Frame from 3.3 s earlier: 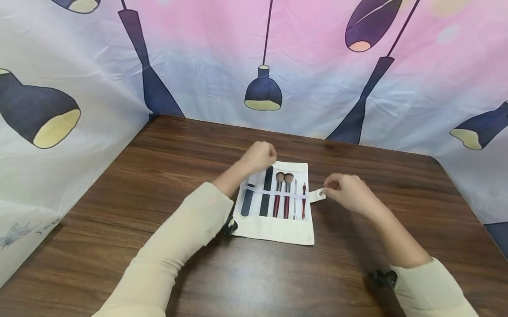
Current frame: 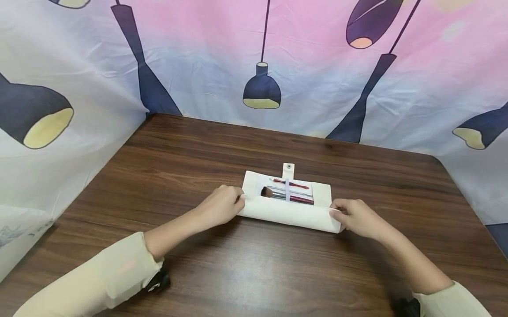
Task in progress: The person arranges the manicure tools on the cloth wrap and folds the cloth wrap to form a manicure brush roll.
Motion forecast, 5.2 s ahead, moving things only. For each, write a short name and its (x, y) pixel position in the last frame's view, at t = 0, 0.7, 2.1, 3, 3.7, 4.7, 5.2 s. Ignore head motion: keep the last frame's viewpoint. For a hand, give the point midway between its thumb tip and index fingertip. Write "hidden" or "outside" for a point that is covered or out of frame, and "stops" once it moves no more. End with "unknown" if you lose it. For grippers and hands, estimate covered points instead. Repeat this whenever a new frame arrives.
white cloth tool wrap: (287, 203) (288, 203) (288, 204) (288, 202) (289, 216) stops
left hand: (232, 205) (231, 205) (242, 212) (243, 212) (243, 215) (245, 202) (246, 203)

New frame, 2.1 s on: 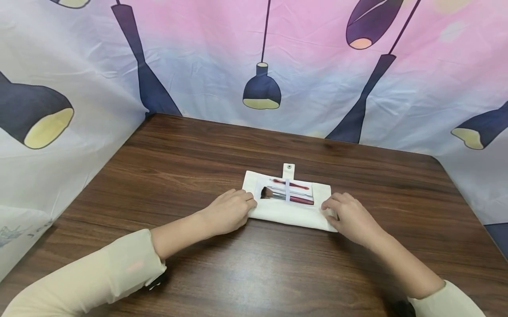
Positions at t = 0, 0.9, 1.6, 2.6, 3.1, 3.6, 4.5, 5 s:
white cloth tool wrap: (288, 204) (288, 202) (289, 216) stops
left hand: (243, 212) (243, 212) (243, 215) (245, 203) (247, 203) (269, 217) stops
right hand: (319, 216) (316, 220) (320, 225) (318, 211) (318, 212) (316, 209) (286, 193) (287, 208)

